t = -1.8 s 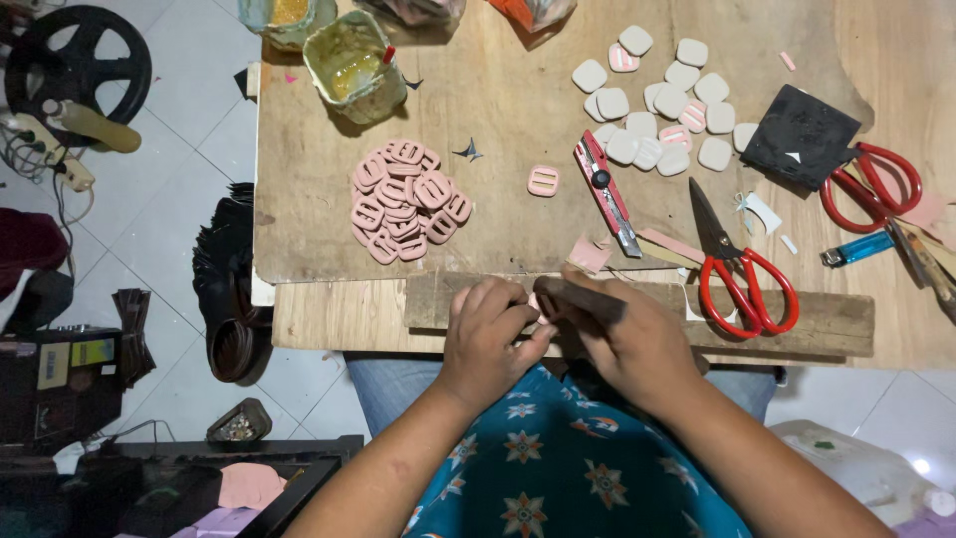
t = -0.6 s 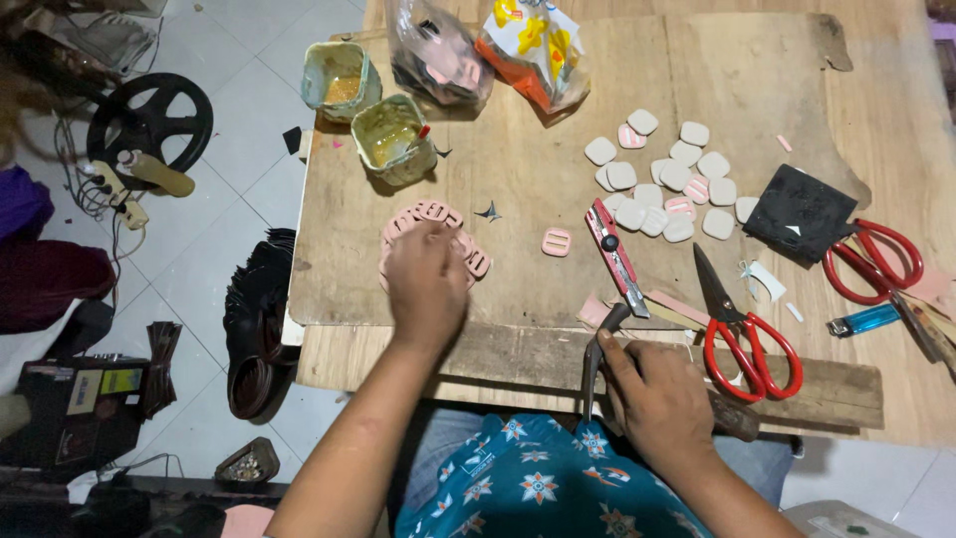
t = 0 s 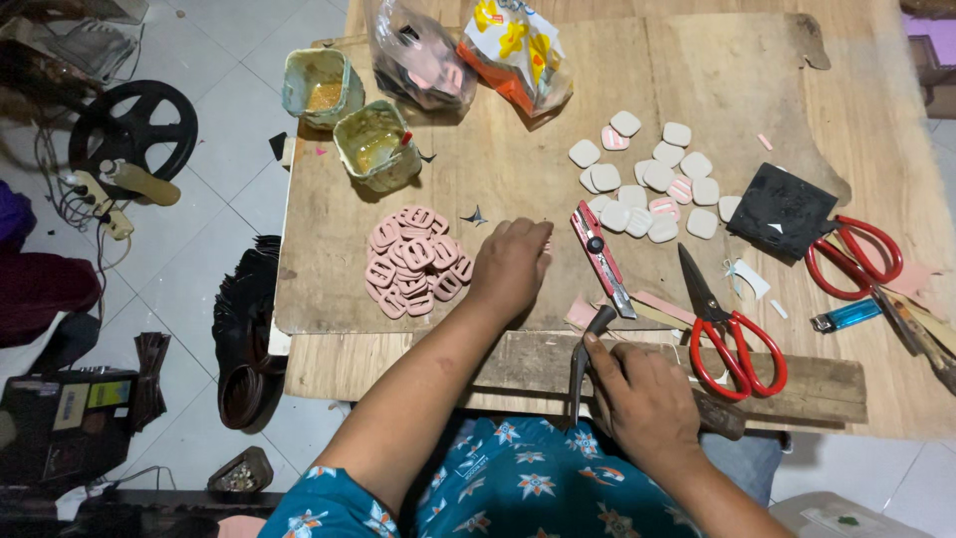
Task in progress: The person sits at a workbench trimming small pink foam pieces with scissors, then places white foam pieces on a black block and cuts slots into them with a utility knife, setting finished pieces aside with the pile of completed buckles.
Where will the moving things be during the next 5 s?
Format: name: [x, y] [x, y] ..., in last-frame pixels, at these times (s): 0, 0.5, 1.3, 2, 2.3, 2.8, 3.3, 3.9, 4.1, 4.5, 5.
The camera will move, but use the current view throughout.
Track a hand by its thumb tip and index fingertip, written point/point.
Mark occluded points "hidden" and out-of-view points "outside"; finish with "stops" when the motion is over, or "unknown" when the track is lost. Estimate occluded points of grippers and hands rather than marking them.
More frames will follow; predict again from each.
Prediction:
hammer with dark wooden handle: [592, 363] [616, 364] [554, 366] stops
red-handled scissors with black blades: [719, 324] [719, 324] [719, 324] [719, 324] [685, 334] [661, 372] [597, 420] [590, 420] [590, 420] [591, 419] [577, 409]
pink slotted buckle piece: [545, 244] [542, 286] [500, 350] [497, 351] [511, 347] [512, 333] [517, 341] [510, 350] [509, 349] [510, 347] [500, 334]
left hand: [547, 251]/[550, 231] [523, 280]/[542, 275] [496, 356]/[501, 335] [491, 358]/[495, 331] [501, 350]/[505, 332] [499, 334]/[505, 320] [502, 337]/[510, 324] [495, 345]/[509, 333] [494, 345]/[507, 334] [496, 344]/[506, 329] [489, 340]/[496, 332]
right hand: [597, 380]/[589, 331] [617, 376]/[605, 326] [574, 352]/[580, 314] [575, 338]/[583, 319] [674, 370]/[701, 351] [653, 423]/[666, 372] [591, 462]/[570, 438] [578, 456]/[569, 443] [580, 455]/[576, 449] [578, 456]/[574, 444] [561, 459]/[569, 434]

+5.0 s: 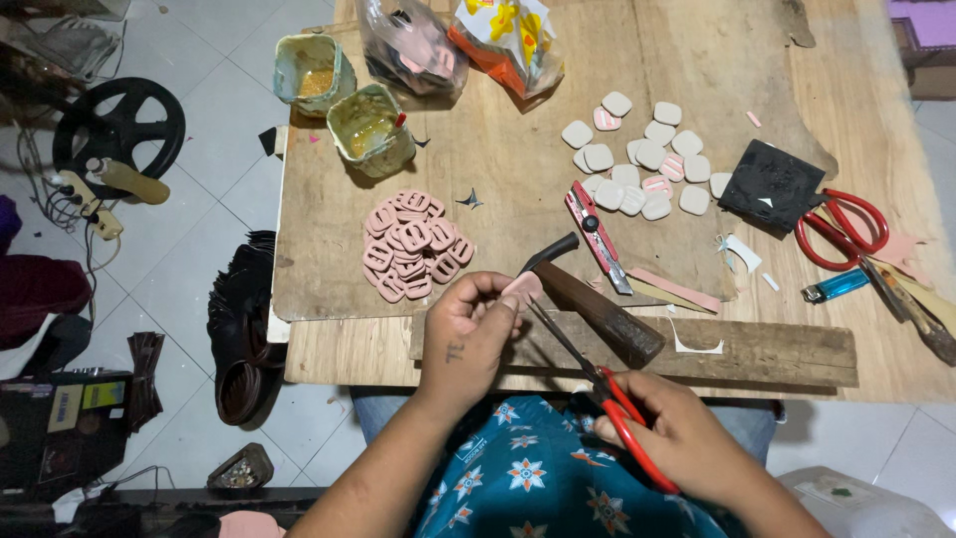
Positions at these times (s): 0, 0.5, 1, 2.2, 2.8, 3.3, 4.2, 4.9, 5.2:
red-handled scissors with black blades: [600, 383] [593, 384] [586, 382] [589, 381] [589, 374] [591, 376] [594, 390] [607, 401] [611, 398]
pink slotted buckle piece: [523, 290] [521, 298] [519, 303] [517, 305] [518, 295] [518, 303] [524, 310] [527, 303] [530, 305]
left hand: [511, 297]/[517, 289] [511, 305]/[515, 303] [507, 306]/[511, 306] [506, 307]/[512, 309] [512, 305]/[510, 301] [492, 294]/[506, 301] [500, 298]/[514, 314] [507, 305]/[517, 301] [506, 304]/[514, 306]
right hand: [597, 428]/[601, 402] [593, 429]/[611, 403] [585, 430]/[597, 389] [589, 423]/[604, 388] [589, 420]/[609, 376] [594, 421]/[610, 370] [593, 432]/[599, 413] [601, 432]/[597, 407] [613, 426]/[589, 409]

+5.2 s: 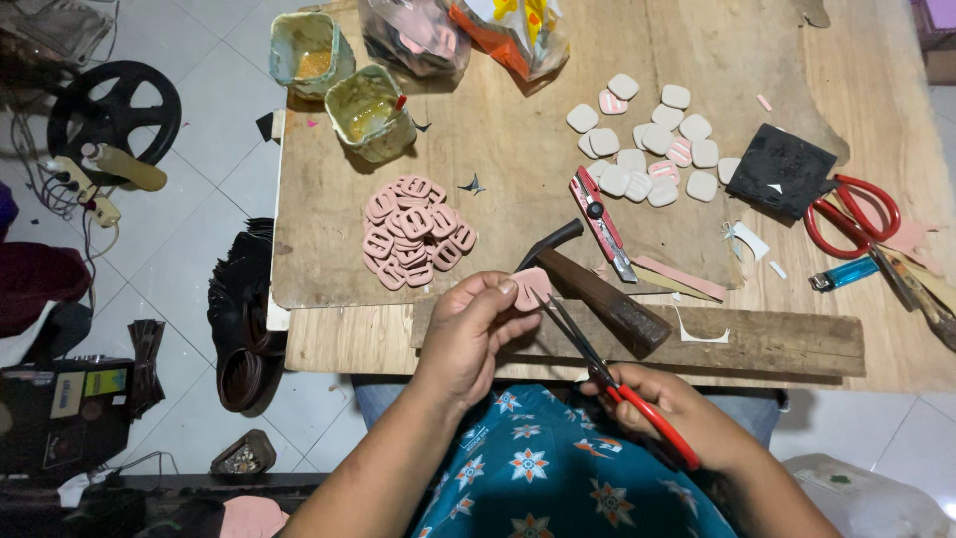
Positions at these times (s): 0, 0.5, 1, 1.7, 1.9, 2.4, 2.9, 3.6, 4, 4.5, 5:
left hand: [506, 288]/[514, 290] [508, 287]/[516, 291] [514, 289]/[522, 294] [510, 289]/[520, 294] [511, 286]/[519, 293] [511, 285]/[519, 294] [512, 285]/[522, 294] [509, 284]/[525, 296] [511, 284]/[527, 296] [517, 294]/[519, 271] [501, 282]/[513, 290]
right hand: [612, 412]/[589, 395] [603, 409]/[586, 393] [601, 399]/[585, 393] [595, 404]/[582, 395] [594, 405]/[582, 391] [592, 406]/[583, 397] [595, 406]/[585, 396] [614, 407]/[595, 400] [608, 409]/[596, 398] [611, 419]/[602, 400] [594, 414]/[610, 379]

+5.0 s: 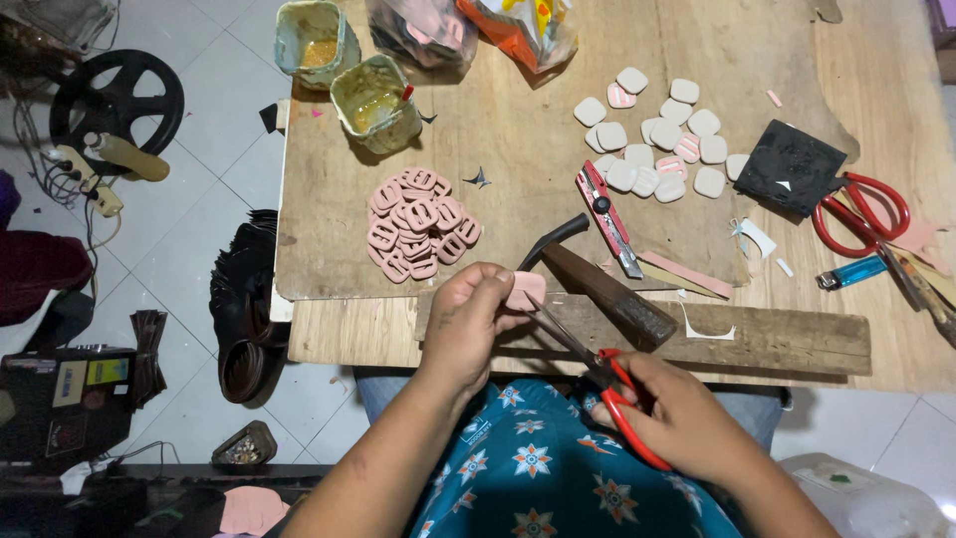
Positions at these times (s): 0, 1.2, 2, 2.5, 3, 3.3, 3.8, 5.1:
hammer with dark wooden handle: [603, 288] [603, 288] [603, 288] [590, 280] [680, 331] [625, 392] [637, 397] [636, 395]
red-handled scissors with black blades: [603, 377] [604, 369] [698, 290] [711, 292] stops
pink slotted buckle piece: [524, 291] [534, 289] [515, 297] [518, 290] [527, 292] [551, 306] [573, 340] [563, 320]
left hand: [505, 277]/[516, 286] [505, 280]/[521, 297] [506, 306]/[507, 278] [502, 296]/[503, 283] [508, 297]/[511, 287] [543, 313]/[546, 308] [550, 332]/[562, 329] [552, 327]/[555, 318]
right hand: [597, 410]/[612, 375] [603, 411]/[619, 372] [703, 322]/[729, 311] [598, 315]/[621, 286] [651, 368]/[656, 334] [601, 390]/[602, 363] [584, 403]/[604, 389] [596, 389]/[610, 375]

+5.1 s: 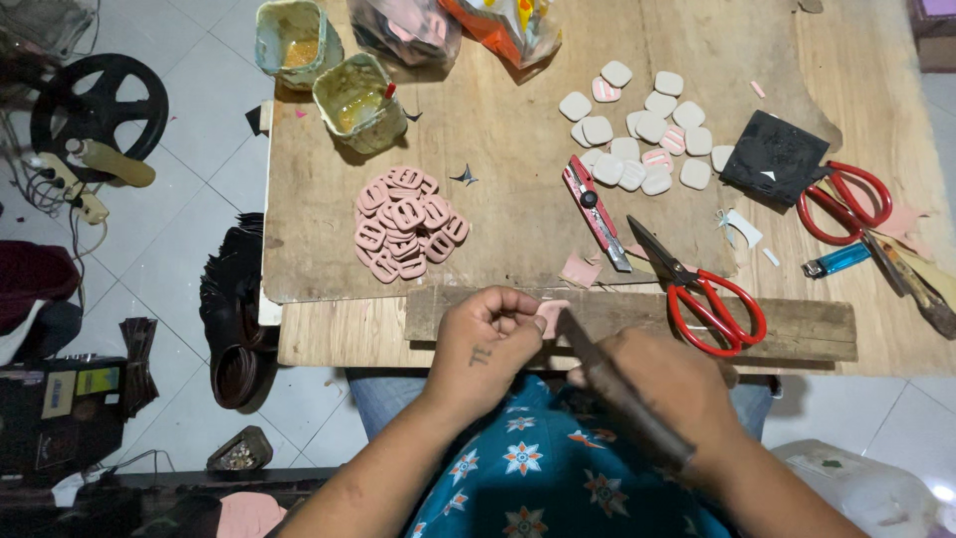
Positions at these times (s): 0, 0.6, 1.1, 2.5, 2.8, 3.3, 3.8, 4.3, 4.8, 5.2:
hammer with dark wooden handle: [624, 389] [626, 408] [624, 332] [603, 338] [590, 315] [622, 330] [630, 383] [619, 388] [614, 395] [617, 387]
pink slotted buckle piece: [551, 317] [572, 354] [540, 310] [546, 317] [546, 319] [529, 299] [551, 309] [559, 321] [558, 320] [564, 338]
left hand: [540, 324]/[543, 315] [551, 348]/[558, 346] [544, 347]/[549, 330] [548, 343]/[540, 330] [553, 342]/[545, 332] [525, 317]/[522, 287] [535, 314]/[542, 295] [546, 322]/[557, 312] [540, 320]/[550, 312] [550, 345]/[559, 338]
right hand: [586, 385]/[600, 370] [580, 402]/[596, 387] [622, 358]/[637, 332] [591, 358]/[585, 331] [579, 334]/[574, 305] [630, 346]/[625, 293] [608, 383]/[595, 333] [588, 395]/[582, 338] [595, 395]/[586, 338] [586, 401]/[571, 360]

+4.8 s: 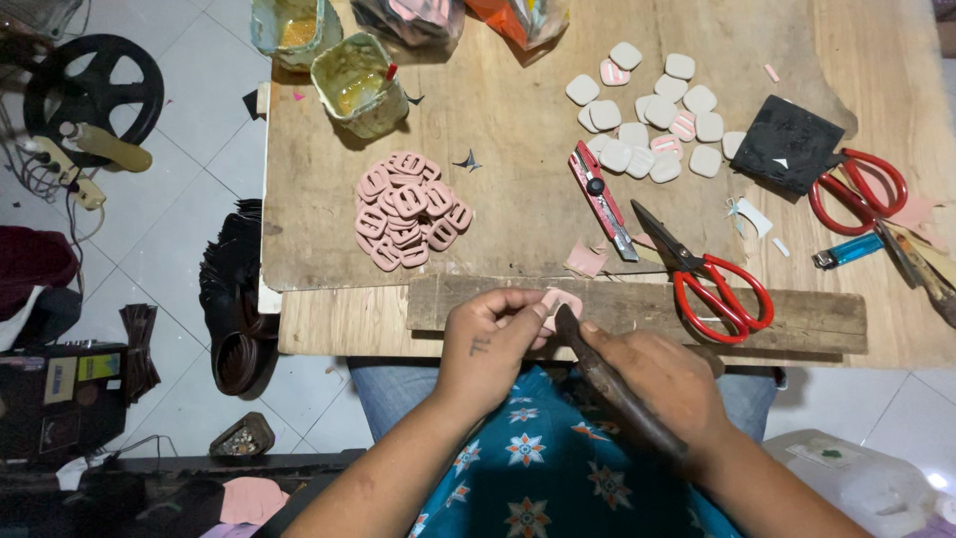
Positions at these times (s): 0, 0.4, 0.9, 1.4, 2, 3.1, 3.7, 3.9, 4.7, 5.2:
hammer with dark wooden handle: [617, 384] [620, 376] [634, 367] [618, 397] [618, 379] [581, 322] [590, 315] [581, 335] [592, 312] [579, 310]
pink slotted buckle piece: [560, 308] [566, 326] [551, 320] [554, 340] [551, 333] [535, 308] [541, 305] [545, 305] [542, 320] [537, 317]
left hand: [541, 308]/[551, 299] [551, 333]/[561, 326] [546, 327]/[552, 311] [553, 335]/[565, 328] [541, 339]/[552, 337] [533, 333]/[530, 322] [533, 333]/[531, 325] [536, 334]/[532, 326] [539, 343]/[537, 331] [549, 344]/[539, 332]
right hand: [597, 383]/[589, 326] [588, 389]/[573, 348] [596, 371]/[596, 330] [590, 393]/[578, 340] [582, 388]/[576, 347] [579, 347]/[568, 305] [588, 344]/[576, 302] [585, 362]/[563, 315] [581, 338]/[569, 302] [572, 330]/[560, 297]

